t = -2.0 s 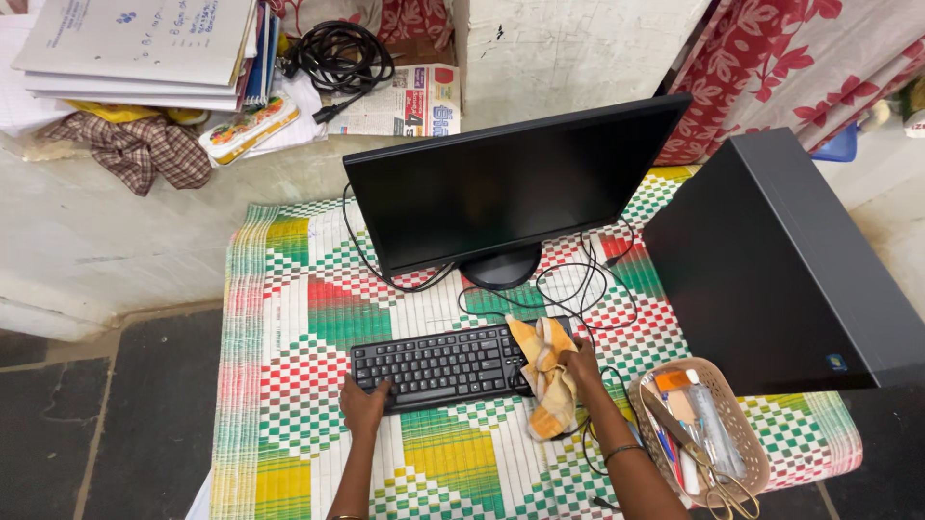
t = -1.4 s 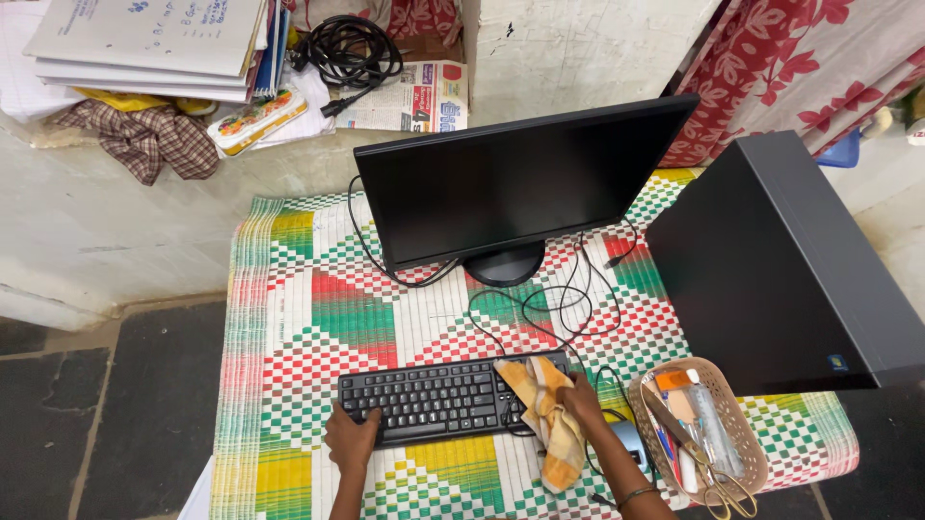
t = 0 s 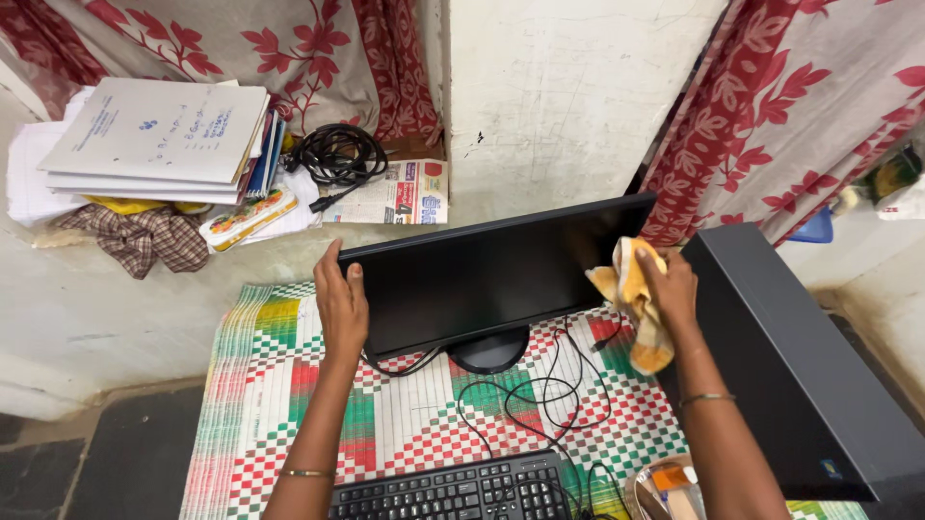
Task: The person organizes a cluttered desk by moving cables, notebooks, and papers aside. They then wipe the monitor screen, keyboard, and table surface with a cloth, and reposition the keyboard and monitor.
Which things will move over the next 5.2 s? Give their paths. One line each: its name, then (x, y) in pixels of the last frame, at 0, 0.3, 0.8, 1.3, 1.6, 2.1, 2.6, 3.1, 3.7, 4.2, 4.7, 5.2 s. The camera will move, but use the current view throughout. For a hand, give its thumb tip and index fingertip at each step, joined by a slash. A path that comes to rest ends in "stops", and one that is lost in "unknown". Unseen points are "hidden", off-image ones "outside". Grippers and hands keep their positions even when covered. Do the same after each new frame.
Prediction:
black computer monitor: (488, 277) (491, 278) (489, 282) (495, 284) (491, 290) (487, 288) (484, 286) (483, 288) (483, 293) (472, 316) stops
yellow and white cloth: (636, 300) (636, 276) (633, 290) (629, 301) (629, 304) (625, 301) (521, 455) (522, 458) (601, 449) (585, 478) outside outside
thin black keyboard cable: (532, 397) (532, 397) (532, 397) (532, 397) (532, 397) (532, 397) (532, 397) (543, 402) (606, 400) (591, 424) (594, 436) (594, 436)
left hand: (354, 262)/(336, 240) (350, 245)/(347, 240) (329, 231)/(328, 225) (333, 237)/(332, 230) (335, 252)/(332, 246) (333, 256)/(328, 251) (325, 253)/(319, 249) (325, 251)/(318, 247) (328, 261)/(324, 253) (371, 348)/(317, 317) outside/(403, 515) outside/(407, 519)
right hand: (640, 252)/(650, 257) (646, 220)/(653, 206) (637, 228)/(637, 233) (641, 242)/(639, 246) (641, 244)/(638, 246) (634, 241)/(639, 234) (498, 425)/(501, 408) (511, 432)/(515, 422) (598, 419)/(610, 399) (578, 451)/(578, 416) outside outside

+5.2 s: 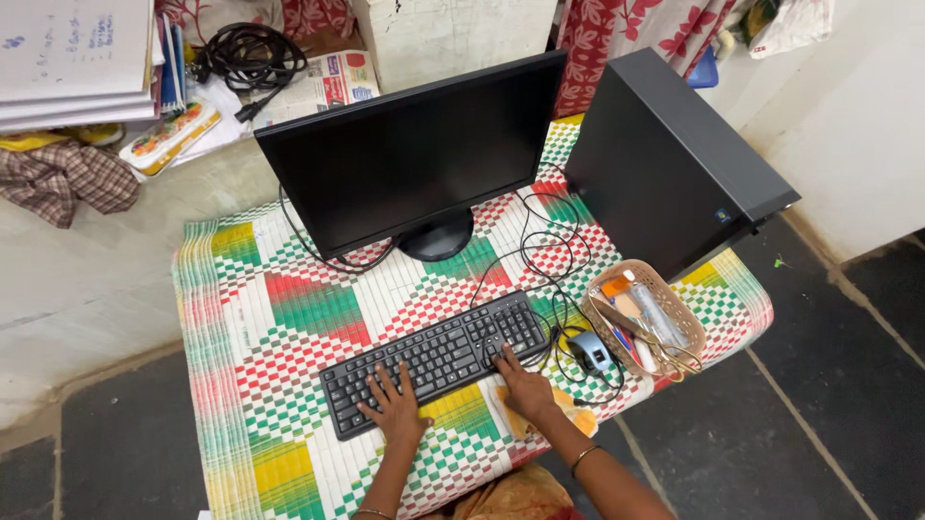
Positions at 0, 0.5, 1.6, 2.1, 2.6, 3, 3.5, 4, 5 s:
yellow and white cloth: (542, 413) (537, 412) (539, 401) (547, 407) (545, 396) (524, 368) (508, 355) (530, 397) (615, 297)
left hand: (435, 423)/(399, 363) (434, 424)/(397, 366) (432, 426)/(386, 362) (434, 425)/(391, 361) (423, 425)/(399, 346) (428, 392)/(410, 323) (429, 383)/(413, 313) (454, 382)/(419, 316) (485, 373)/(447, 312)
right hand: (513, 398)/(497, 361) (512, 394)/(497, 360) (501, 378)/(493, 362) (503, 379)/(497, 361) (499, 384)/(496, 357) (496, 357)/(498, 324) (495, 357)/(492, 320) (506, 384)/(508, 367) (592, 279)/(590, 272)

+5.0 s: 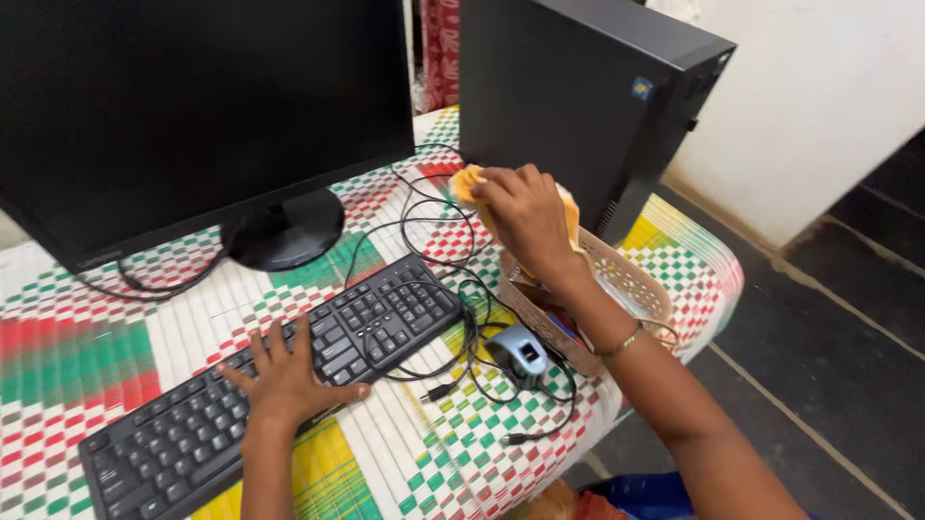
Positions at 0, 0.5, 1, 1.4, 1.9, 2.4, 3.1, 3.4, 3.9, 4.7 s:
black keyboard: (289, 378) (289, 378) (289, 378) (289, 378) (289, 378) (279, 364) (233, 364) (236, 367) (255, 368) (193, 398)
yellow and white cloth: (517, 207) (535, 257) stops
thin black keyboard cable: (437, 234) (437, 234) (437, 234) (434, 248) (426, 259) (430, 267) (432, 207) (429, 204) (387, 231) (387, 231)
left hand: (367, 403)/(299, 318) (360, 399)/(290, 312) (353, 399)/(284, 312) (349, 382)/(286, 315) (346, 414)/(286, 318) (351, 360)/(344, 324) (312, 342)/(299, 325) (315, 341)/(303, 325) (327, 366)/(315, 346) (208, 355)/(170, 373)
right hand: (489, 207)/(482, 193) (407, 383)/(394, 340) (408, 393)/(390, 384) (437, 369)/(422, 357) (412, 385)/(416, 373) (440, 326)/(462, 330) (451, 169)/(457, 172) (441, 210)/(441, 168) (381, 352)/(348, 303) (364, 368)/(342, 340)

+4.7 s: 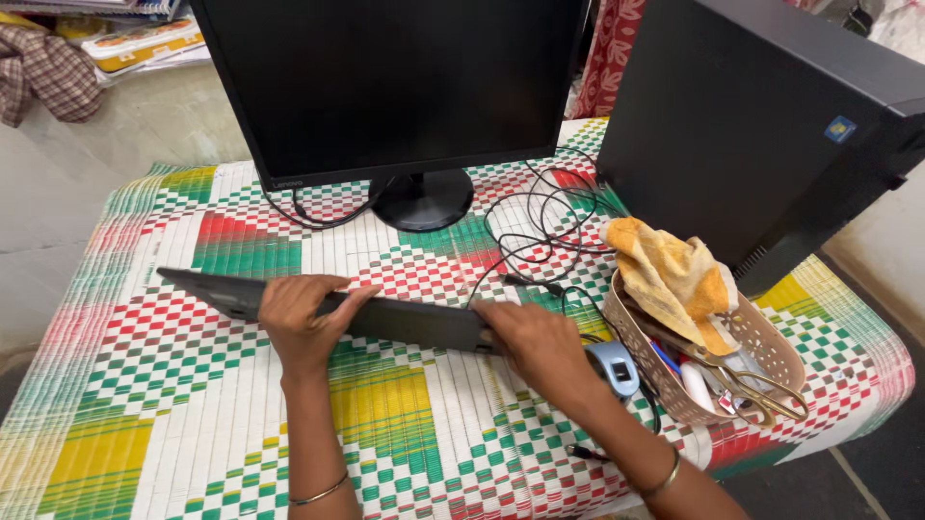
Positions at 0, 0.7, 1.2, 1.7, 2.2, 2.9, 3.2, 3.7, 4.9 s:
black keyboard: (354, 313) (394, 318) (408, 334) (442, 323) (449, 324) (452, 323) (456, 330) (445, 330) (453, 325)
yellow and white cloth: (672, 280) (672, 280) (672, 280) (652, 262) (618, 226) (436, 324) (373, 341) (522, 313) (343, 309)
left hand: (373, 283)/(343, 288) (273, 274)/(263, 283) (295, 299)/(261, 303) (296, 297)/(279, 309) (288, 303)/(286, 306) (272, 306)/(278, 308) (275, 310)/(277, 314) (276, 302)/(267, 306) (267, 283)/(271, 308)
right hand: (488, 335)/(476, 304) (551, 328)/(534, 307) (561, 344)/(542, 316) (651, 269)/(684, 220) (645, 251)/(671, 224) (417, 335)/(394, 310) (338, 383)/(312, 354) (500, 333)/(481, 296) (331, 325)/(298, 304)

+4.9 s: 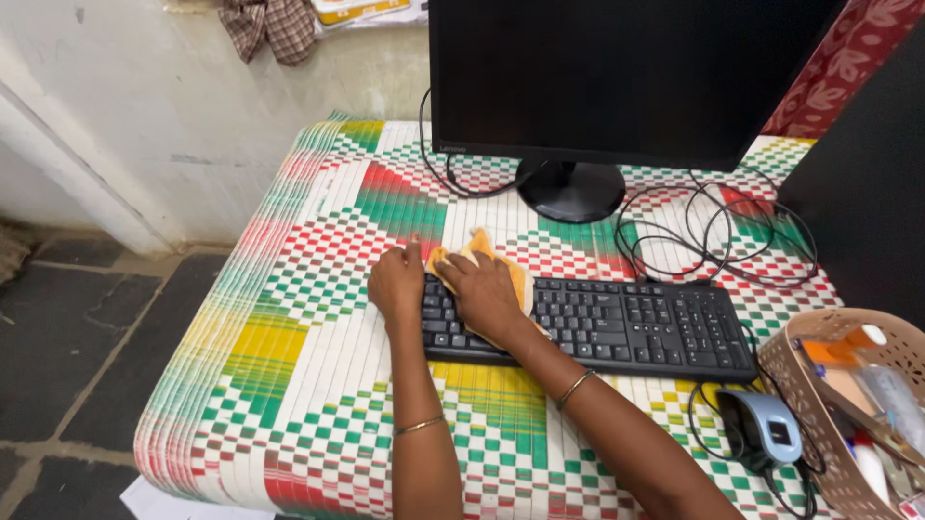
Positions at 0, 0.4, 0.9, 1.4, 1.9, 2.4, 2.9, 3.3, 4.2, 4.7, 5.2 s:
yellow and white cloth: (484, 279) (507, 328) (617, 341) (539, 297) (500, 320) (589, 334) (605, 318) (703, 315) (603, 364) (641, 373) (505, 371)
left hand: (413, 237)/(408, 261) (418, 242)/(411, 261) (421, 241)/(413, 260) (427, 239)/(420, 271) (432, 240)/(421, 262) (555, 274)/(539, 272) (558, 301)/(563, 272) (558, 296)/(564, 274) (566, 297)/(567, 274) (502, 315)/(497, 290) (396, 311)/(407, 312)
right hand: (462, 291)/(438, 264) (479, 359)/(453, 327) (615, 306)/(622, 289) (528, 324)/(519, 290) (487, 341)/(468, 315) (589, 368)/(572, 349) (598, 346)/(580, 322) (690, 314)/(679, 289) (592, 396)/(582, 357) (631, 406)/(620, 363) (492, 394)/(481, 354)

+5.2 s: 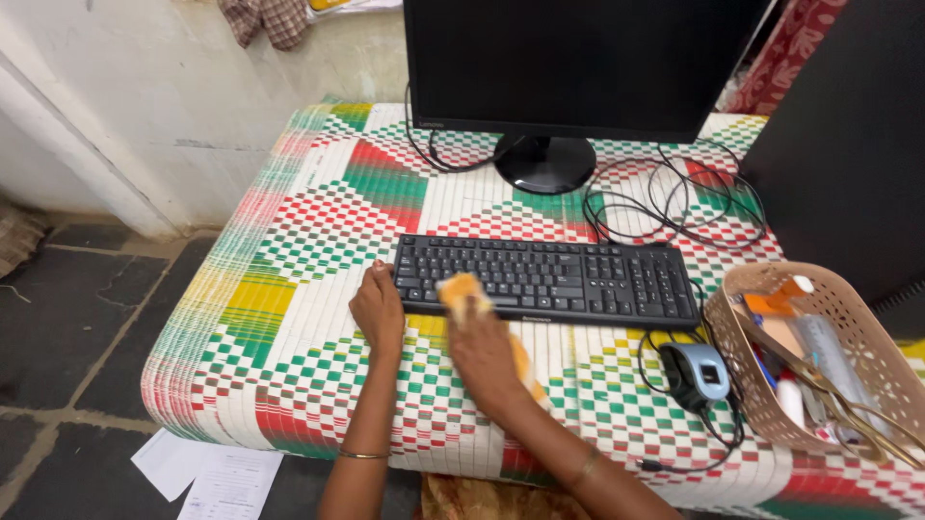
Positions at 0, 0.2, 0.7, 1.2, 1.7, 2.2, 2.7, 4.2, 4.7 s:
black keyboard: (543, 280) (538, 280) (536, 280) (537, 281) (519, 280) (490, 288) (485, 299) (505, 287) (490, 292)
yellow and white cloth: (477, 318) (451, 314) (605, 364) (610, 359) (610, 352) (601, 363) (606, 334) (423, 276) (506, 342)
left hand: (378, 265)/(390, 269) (381, 268)/(391, 271) (422, 277)/(408, 267) (565, 344)/(569, 248) (557, 335)/(590, 237) (526, 345)/(558, 246) (505, 344)/(484, 284) (328, 287)/(314, 275) (317, 294)/(327, 269)
right hand: (464, 338)/(454, 302) (450, 346)/(431, 318) (609, 342)/(617, 309) (613, 339)/(624, 305) (607, 356)/(604, 319) (602, 361)/(595, 340) (608, 320)/(606, 283) (359, 293)/(349, 286) (451, 351)/(428, 345)

